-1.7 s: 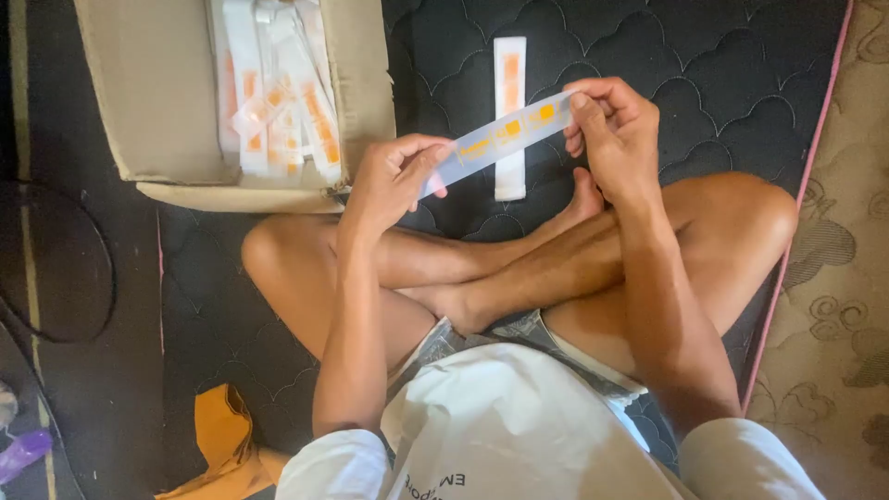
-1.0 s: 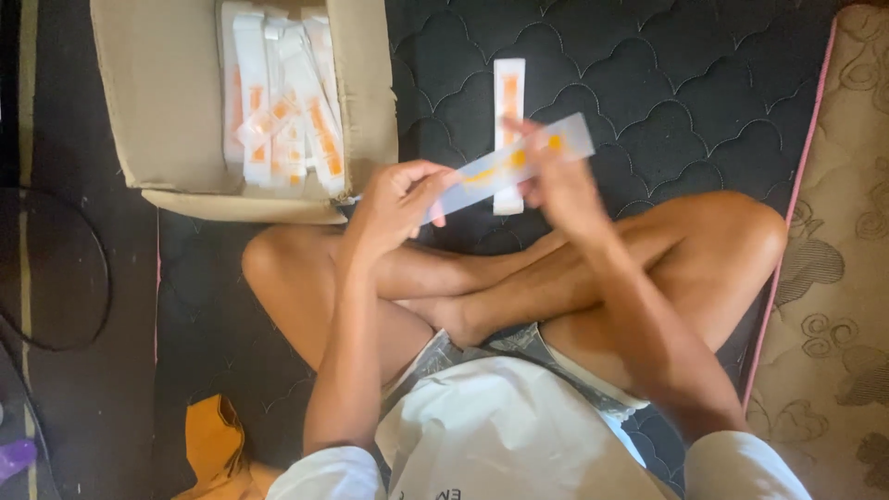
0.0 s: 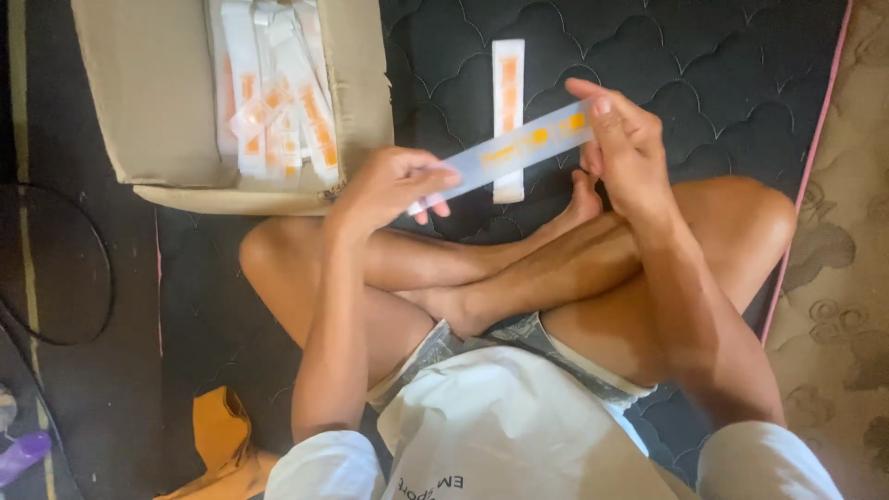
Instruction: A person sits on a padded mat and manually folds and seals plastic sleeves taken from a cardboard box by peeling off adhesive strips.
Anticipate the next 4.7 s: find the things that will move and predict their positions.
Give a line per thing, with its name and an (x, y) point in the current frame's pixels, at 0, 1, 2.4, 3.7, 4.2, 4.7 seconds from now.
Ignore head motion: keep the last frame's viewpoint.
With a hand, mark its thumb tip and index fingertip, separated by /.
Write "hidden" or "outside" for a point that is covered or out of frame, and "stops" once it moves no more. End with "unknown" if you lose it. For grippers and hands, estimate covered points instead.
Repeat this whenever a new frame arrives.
translucent plastic sleeve with orange print: (506, 153) (483, 151) (489, 141) (524, 158) (521, 147) (557, 131)
left hand: (457, 177)/(458, 187) (397, 157)/(403, 134) (424, 151)/(432, 133) (530, 159)/(534, 187) (441, 173)/(455, 174) (464, 155)/(481, 143)
right hand: (598, 99)/(567, 86) (595, 143)/(579, 120) (591, 130)/(582, 118) (536, 132)/(530, 133) (612, 100)/(600, 104) (504, 179)/(498, 193)

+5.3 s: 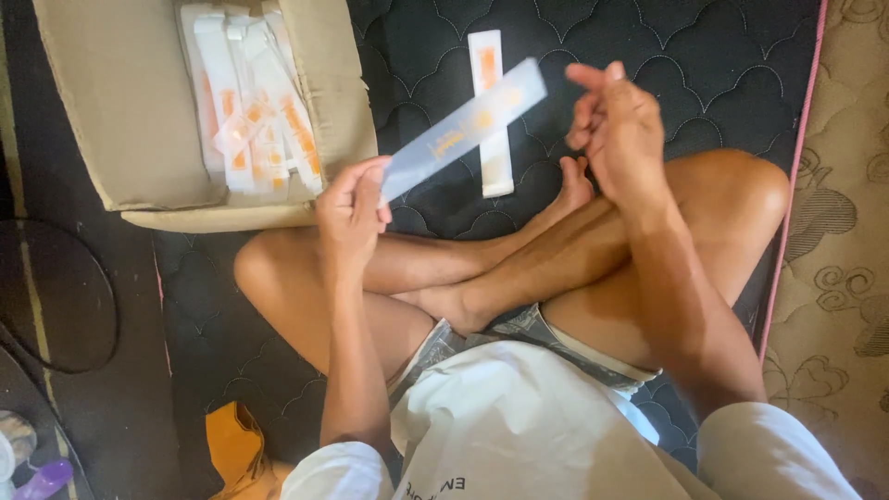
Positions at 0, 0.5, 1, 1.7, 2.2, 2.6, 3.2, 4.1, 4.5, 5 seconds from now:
translucent plastic sleeve with orange print: (458, 133) (480, 138) (468, 141) (478, 183) (452, 183) (441, 176) (501, 146) (480, 156) (477, 162) (469, 177)
left hand: (374, 172)/(391, 161) (394, 179)/(409, 170) (394, 163)/(390, 126) (472, 152)/(495, 145) (420, 107)/(449, 89) (421, 111)/(457, 106) (450, 188)/(457, 202) (493, 168)/(480, 160) (471, 169)/(479, 168) (491, 181)/(490, 164)
right hand: (616, 67)/(570, 73) (559, 100)/(553, 105) (554, 131)/(540, 106) (478, 155)/(477, 187) (478, 260)/(475, 260) (482, 224)/(477, 224) (567, 76)/(572, 85) (498, 143)/(482, 135) (496, 152)/(474, 123) (485, 142)/(470, 137)

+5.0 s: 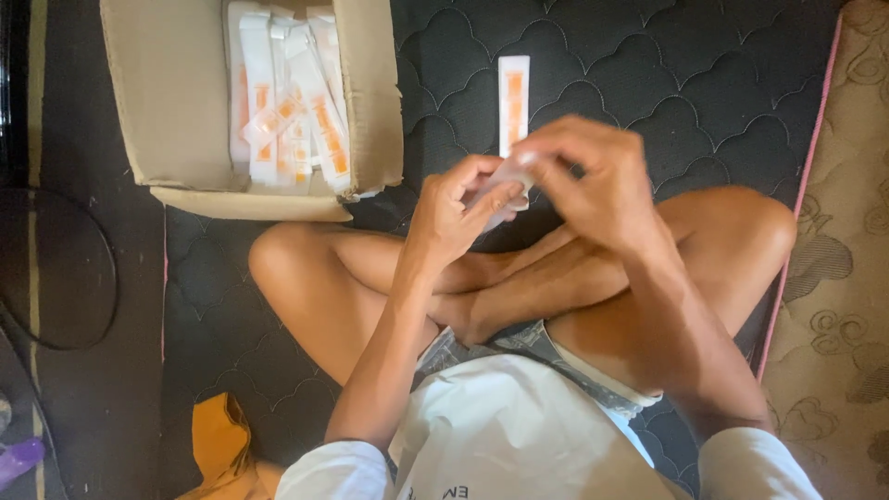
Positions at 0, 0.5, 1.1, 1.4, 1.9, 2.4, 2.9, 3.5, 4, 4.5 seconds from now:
translucent plastic sleeve with orange print: (503, 185) (499, 157) (502, 161) (479, 166) (480, 169) (476, 144) (477, 158) (475, 161) (489, 163) (491, 181)
left hand: (523, 191)/(523, 175) (429, 173)/(429, 165) (427, 175)/(434, 165) (484, 168)/(479, 134) (462, 157)/(472, 149) (467, 160)/(472, 151) (479, 170)/(473, 145) (485, 177)/(467, 127) (488, 188)/(482, 150) (489, 187)/(491, 173)
right hand: (523, 154)/(510, 147) (594, 109)/(590, 115) (592, 106)/(585, 106) (516, 159)/(492, 143) (497, 159)/(489, 150) (502, 154)/(498, 134) (493, 161)/(490, 138) (502, 157)/(496, 142) (514, 154)/(511, 134) (498, 183)/(492, 174)

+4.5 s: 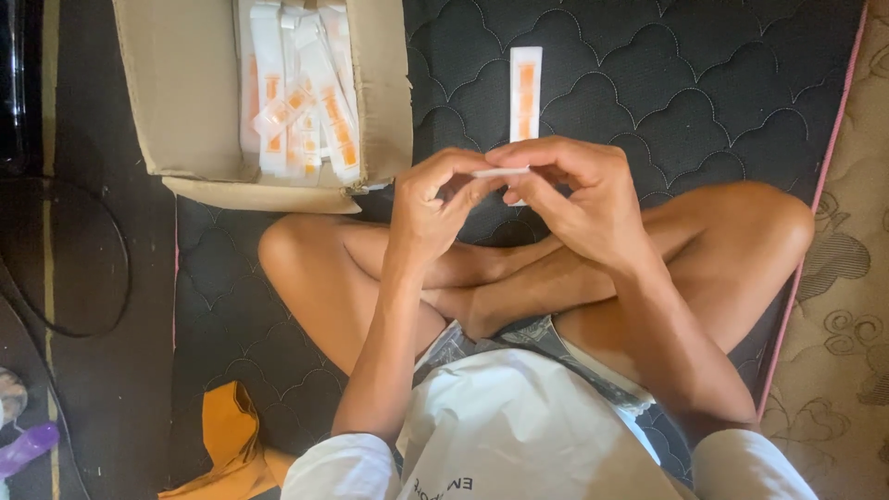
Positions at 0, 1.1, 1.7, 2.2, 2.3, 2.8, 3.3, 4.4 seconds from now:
translucent plastic sleeve with orange print: (500, 174) (551, 119) (523, 147) (538, 142) (539, 141) (516, 181) (542, 150) (523, 127)
left hand: (498, 179)/(500, 165) (442, 151)/(433, 122) (411, 168)/(412, 160) (418, 166)/(423, 153) (417, 166)/(426, 159) (510, 191)/(513, 183) (518, 227)/(529, 230) (502, 149)/(494, 137)
right hand: (507, 175)/(502, 166) (648, 93)/(594, 75) (575, 129)/(556, 112) (622, 114)/(572, 110) (625, 108)/(577, 107) (511, 130)/(523, 159) (568, 72)/(562, 101) (547, 172)/(535, 139)

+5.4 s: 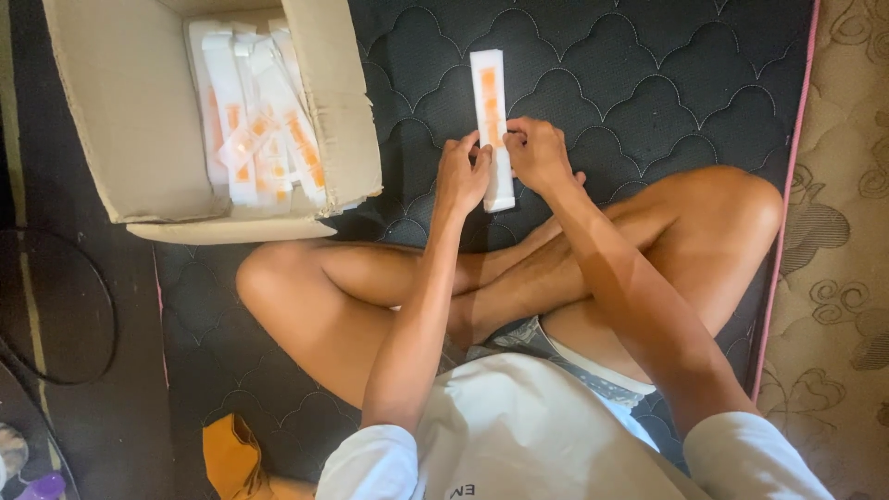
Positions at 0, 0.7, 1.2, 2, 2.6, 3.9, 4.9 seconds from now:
translucent plastic sleeve with orange print: hidden (299, 150) (298, 131) (387, 163) (414, 154) (487, 176) (476, 146)
left hand: (486, 148)/(476, 134) (293, 143)/(304, 155) (316, 185)/(301, 180) (447, 169)/(426, 140) (341, 177)/(334, 148) (434, 201)/(441, 192) (397, 174)/(411, 175)
right hand: (511, 135)/(506, 130) (326, 189)/(339, 115) (354, 187)/(353, 104) (451, 160)/(446, 158) (518, 140)/(511, 122) (576, 120)/(569, 110) (462, 222)/(461, 175)

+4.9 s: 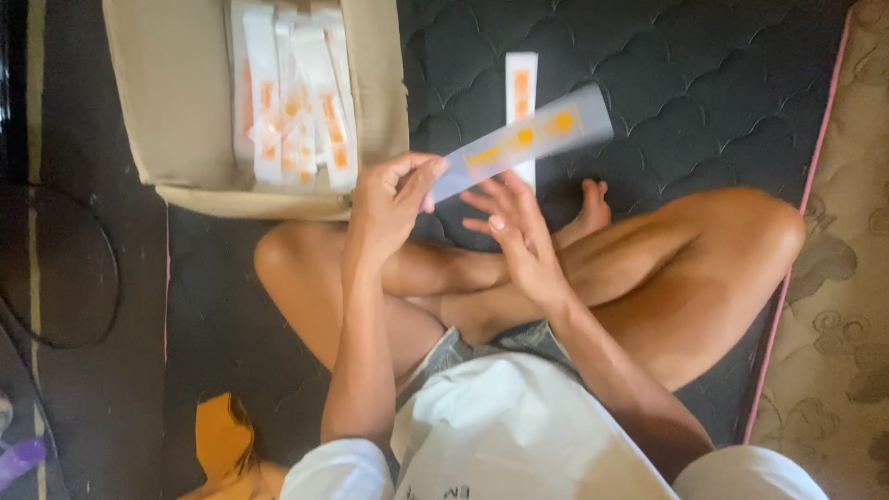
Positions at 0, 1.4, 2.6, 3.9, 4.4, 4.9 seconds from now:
translucent plastic sleeve with orange print: (517, 143) (522, 150) (482, 176) (488, 183) (552, 158) (497, 154)
left hand: (436, 163)/(448, 166) (414, 183)/(387, 153) (508, 189)/(505, 141) (465, 178)/(473, 144) (441, 172)/(454, 148) (393, 172)/(407, 149)
right hand: (495, 217)/(497, 171) (597, 140)/(673, 93) (530, 217)/(526, 192) (583, 183)/(569, 168) (505, 189)/(498, 210) (568, 152)/(565, 153)

